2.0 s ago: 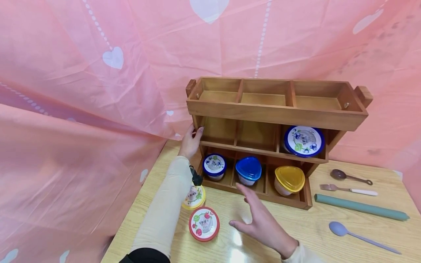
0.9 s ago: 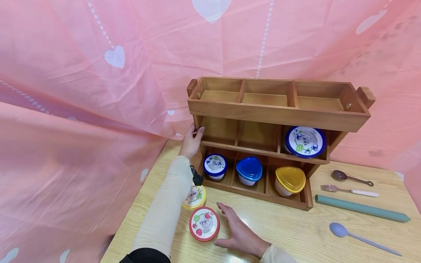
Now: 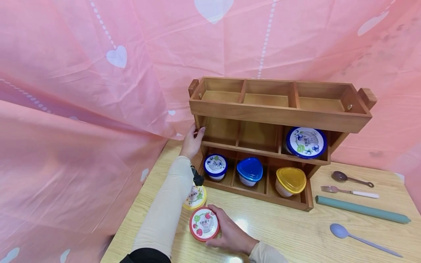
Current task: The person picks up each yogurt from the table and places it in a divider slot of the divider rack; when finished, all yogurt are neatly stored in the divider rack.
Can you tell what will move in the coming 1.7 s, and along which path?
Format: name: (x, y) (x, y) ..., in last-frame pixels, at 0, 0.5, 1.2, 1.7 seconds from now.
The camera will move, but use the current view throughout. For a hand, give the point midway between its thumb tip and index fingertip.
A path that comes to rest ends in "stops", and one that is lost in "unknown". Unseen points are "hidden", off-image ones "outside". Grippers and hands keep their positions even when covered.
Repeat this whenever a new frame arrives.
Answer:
red-lidded strawberry yogurt cup: (205, 224) (207, 225) (234, 205) (247, 184)
right hand: (213, 224) (215, 224) (243, 206) (257, 185)

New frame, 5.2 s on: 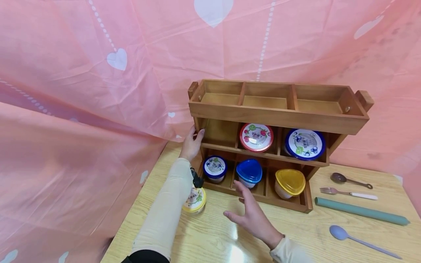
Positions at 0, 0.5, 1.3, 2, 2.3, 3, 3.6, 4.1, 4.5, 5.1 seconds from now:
yellow-rimmed round yogurt cup: (195, 200) (195, 200) (195, 200) (195, 200) (195, 200) (195, 199) (200, 198) (213, 192) (223, 187) (223, 165)
right hand: (236, 195) (229, 204) (210, 200) (204, 198) (203, 198) (201, 197) (207, 196) (221, 192) (233, 187) (233, 165)

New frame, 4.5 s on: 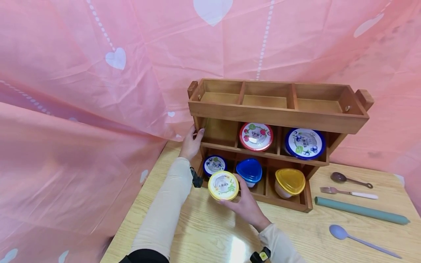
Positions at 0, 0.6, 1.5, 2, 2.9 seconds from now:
yellow-rimmed round yogurt cup: (223, 186) (222, 164) (215, 131) (214, 126) (214, 130)
right hand: (233, 186) (233, 165) (224, 131) (223, 123) (223, 129)

